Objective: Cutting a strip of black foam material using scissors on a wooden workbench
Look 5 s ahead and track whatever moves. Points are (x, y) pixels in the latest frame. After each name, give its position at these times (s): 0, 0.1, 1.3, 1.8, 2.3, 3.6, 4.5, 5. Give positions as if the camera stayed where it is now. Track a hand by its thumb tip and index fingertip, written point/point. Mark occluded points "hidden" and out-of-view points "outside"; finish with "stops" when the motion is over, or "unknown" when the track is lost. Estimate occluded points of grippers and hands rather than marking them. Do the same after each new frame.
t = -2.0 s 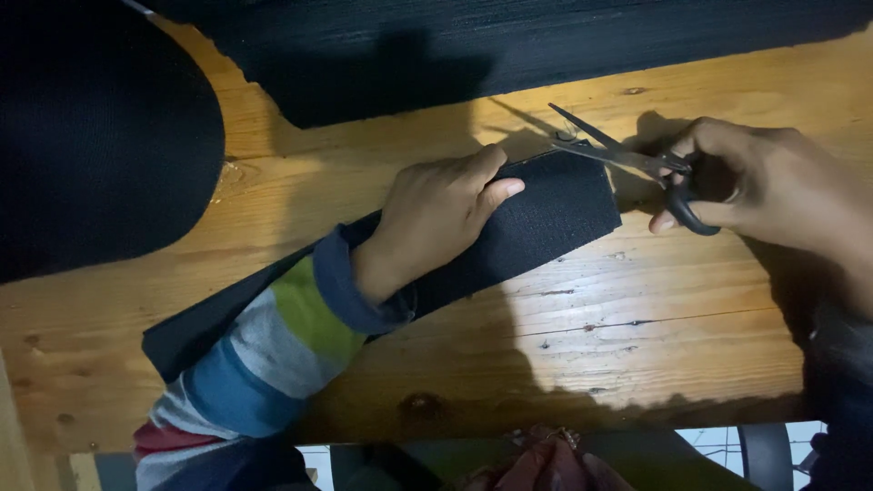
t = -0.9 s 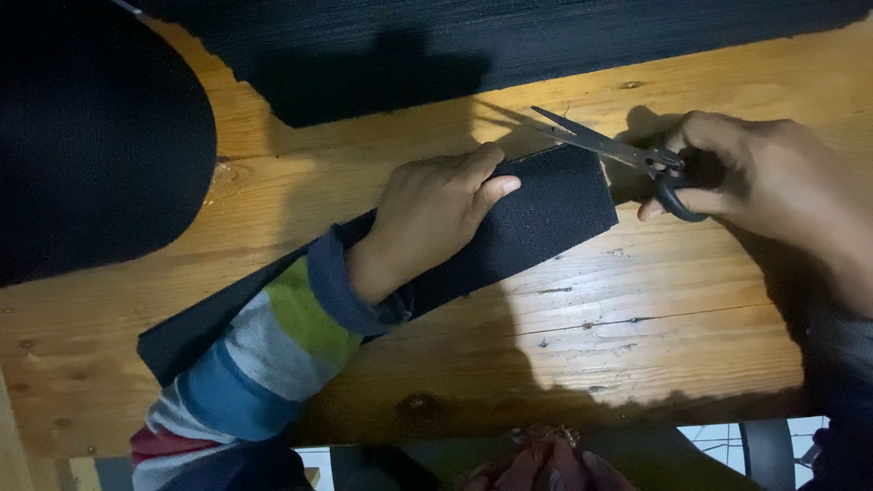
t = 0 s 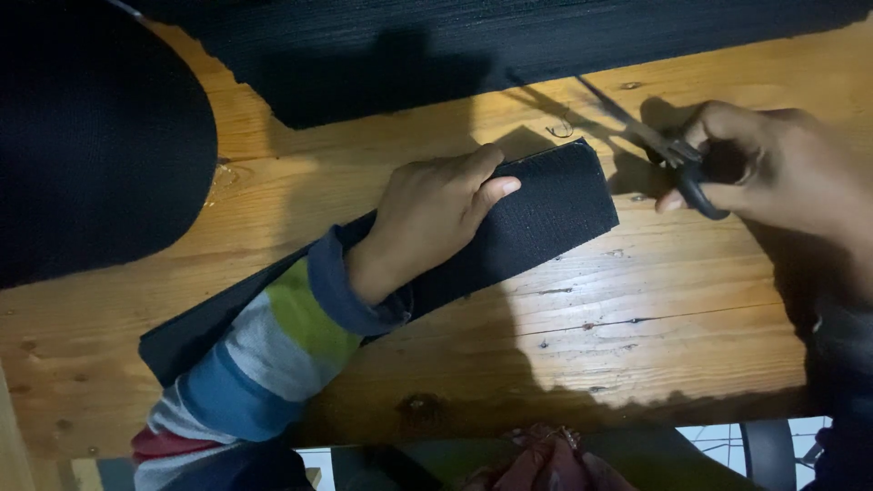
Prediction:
black-handled scissors: (657, 145) (642, 151) (626, 156) stops
left hand: (512, 184)/(492, 173) (511, 185)/(492, 173) (514, 185)/(502, 161) (515, 186)/(488, 180) (512, 184)/(495, 171) (512, 184)/(494, 169) (513, 186)/(509, 153) (513, 184)/(496, 166)
right hand: (671, 217)/(695, 169) (663, 225)/(695, 177) (655, 229)/(679, 171) (651, 229)/(678, 179) (667, 208)/(684, 184) (661, 231)/(683, 176) (657, 227)/(690, 178) (656, 225)/(688, 165)

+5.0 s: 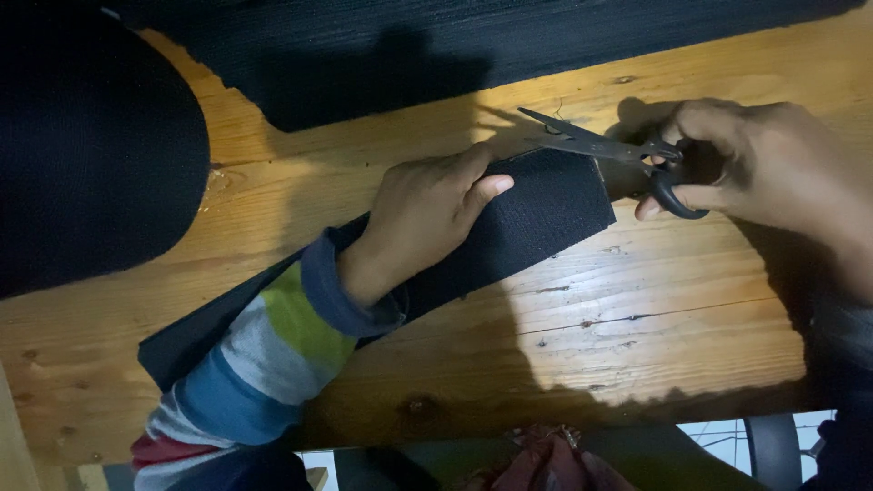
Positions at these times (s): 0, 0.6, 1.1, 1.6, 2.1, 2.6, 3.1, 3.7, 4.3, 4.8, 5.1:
black-handled scissors: (622, 151) (638, 143) (627, 150) (625, 150) (623, 149) (624, 149) (640, 136) (629, 154) (651, 142) (630, 161) (627, 159)
left hand: (505, 182)/(488, 165) (502, 183)/(493, 155) (504, 183)/(494, 155) (504, 184)/(493, 155) (502, 184)/(497, 147) (504, 183)/(490, 150) (502, 182)/(487, 165) (503, 183)/(492, 155) (504, 184)/(479, 175) (504, 185)/(483, 170) (502, 183)/(490, 156)
right hand: (651, 220)/(682, 159) (661, 218)/(686, 166) (654, 223)/(681, 169) (651, 218)/(682, 164) (653, 219)/(681, 170) (649, 223)/(681, 174) (664, 206)/(690, 172) (660, 222)/(691, 177) (675, 222)/(692, 179) (664, 226)/(678, 179) (673, 213)/(680, 182)

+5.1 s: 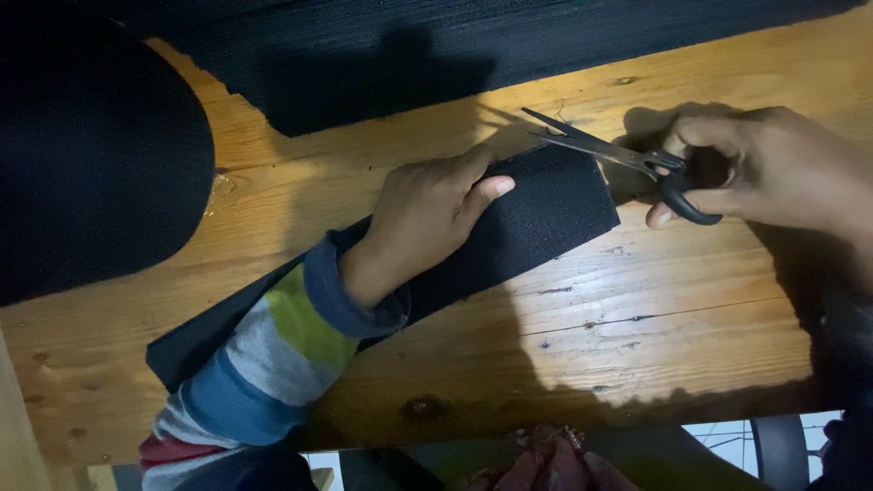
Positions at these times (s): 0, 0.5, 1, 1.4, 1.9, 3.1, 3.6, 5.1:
black-handled scissors: (629, 158) (619, 155) (611, 150) (610, 149) (616, 152) (624, 155) (619, 150) (631, 159)
left hand: (503, 184)/(491, 157) (506, 183)/(482, 177) (504, 187)/(490, 161) (505, 185)/(482, 176) (504, 186)/(490, 162) (504, 186)/(497, 153) (504, 183)/(479, 175) (504, 184)/(481, 178)
right hand: (676, 212)/(682, 181) (665, 214)/(678, 161) (646, 221)/(667, 163) (645, 219)/(662, 173) (670, 205)/(663, 157) (657, 225)/(681, 173) (672, 202)/(677, 169) (657, 230)/(680, 184)

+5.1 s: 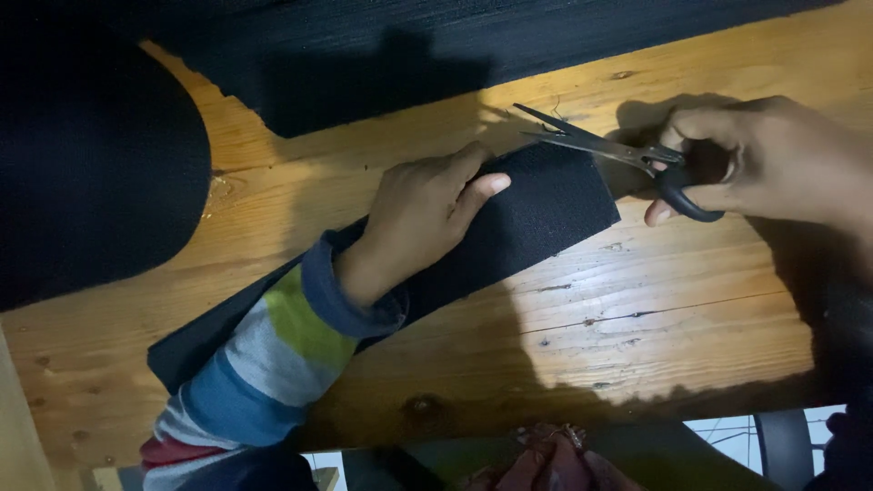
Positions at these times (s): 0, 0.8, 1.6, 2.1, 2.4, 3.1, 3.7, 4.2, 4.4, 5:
black-handled scissors: (628, 154) (616, 148) (610, 149) (636, 123) (634, 143) (713, 91) (660, 123) (678, 116) (731, 130) (640, 144)
black foam strip: (456, 266) (456, 266) (455, 268) (455, 266) (456, 265) (452, 272) (442, 286) (451, 284) (451, 282) (436, 294)
left hand: (500, 181)/(477, 175) (499, 181)/(479, 171) (501, 183)/(477, 176) (499, 183)/(486, 165) (500, 183)/(483, 168) (499, 180)/(487, 163) (486, 179)/(460, 189) (471, 177)/(455, 144) (465, 177)/(438, 187) (450, 174)/(422, 192)
right hand: (655, 225)/(677, 178) (670, 200)/(675, 161) (653, 215)/(661, 161) (659, 198)/(686, 162) (661, 216)/(685, 174) (669, 168)/(711, 125) (590, 190)/(620, 153) (595, 159)/(643, 125) (616, 168)/(672, 145) (605, 224)/(625, 189)

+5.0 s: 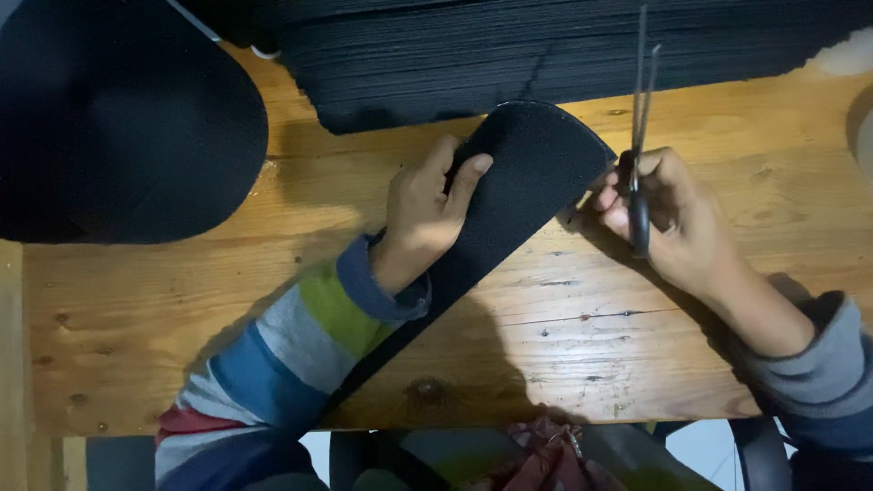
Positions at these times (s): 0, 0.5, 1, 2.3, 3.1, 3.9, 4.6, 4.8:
black-handled scissors: (637, 150) (652, 193) (637, 206) (632, 202) (632, 204) (631, 199) stops
left hand: (482, 161)/(454, 179) (485, 162)/(464, 172) (486, 167)/(467, 163) (491, 167)/(466, 179) (489, 166)/(464, 178) (489, 167)/(466, 178) (489, 170)/(474, 170) (488, 171)/(455, 190)
right hand: (607, 216)/(624, 188) (649, 258)/(661, 224) (648, 274)/(664, 234) (636, 267)/(665, 231) (642, 272)/(668, 238) (634, 269)/(669, 236) (635, 266)/(664, 233) (629, 263)/(671, 236)

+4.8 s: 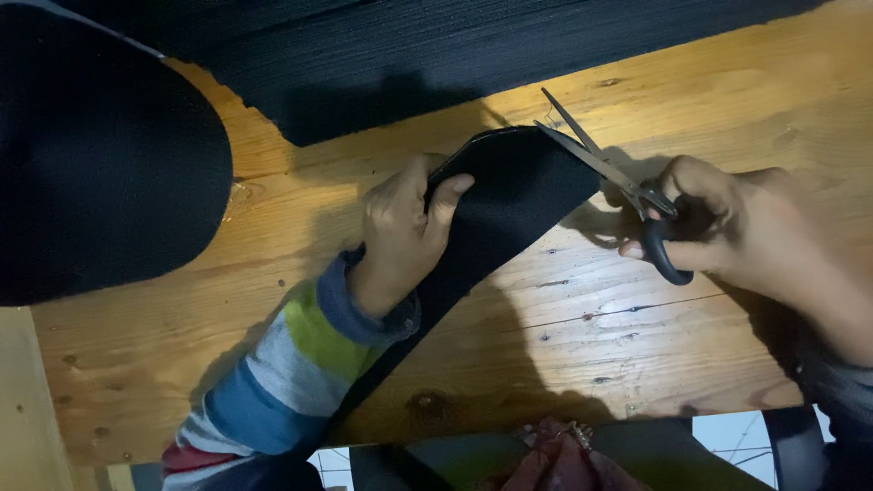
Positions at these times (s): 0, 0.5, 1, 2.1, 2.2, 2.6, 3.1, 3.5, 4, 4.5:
black-handled scissors: (628, 184) (626, 181) (625, 181) (624, 184) (624, 183) (620, 180) (615, 174) (624, 164) (638, 149) (598, 176)
left hand: (460, 180)/(428, 202) (461, 182)/(436, 191) (466, 186)/(438, 191) (468, 186)/(448, 178) (469, 185)/(446, 180) (468, 187)/(450, 174) (471, 185)/(454, 173) (476, 185)/(459, 174) (437, 156)/(406, 184) (434, 157)/(419, 171)
right hand: (631, 259)/(678, 225) (630, 252)/(667, 218) (629, 252)/(681, 216) (632, 250)/(679, 219) (633, 250)/(681, 217) (649, 237)/(669, 211) (652, 235)/(657, 208) (643, 220)/(668, 188) (627, 221)/(644, 194) (584, 247)/(614, 218)

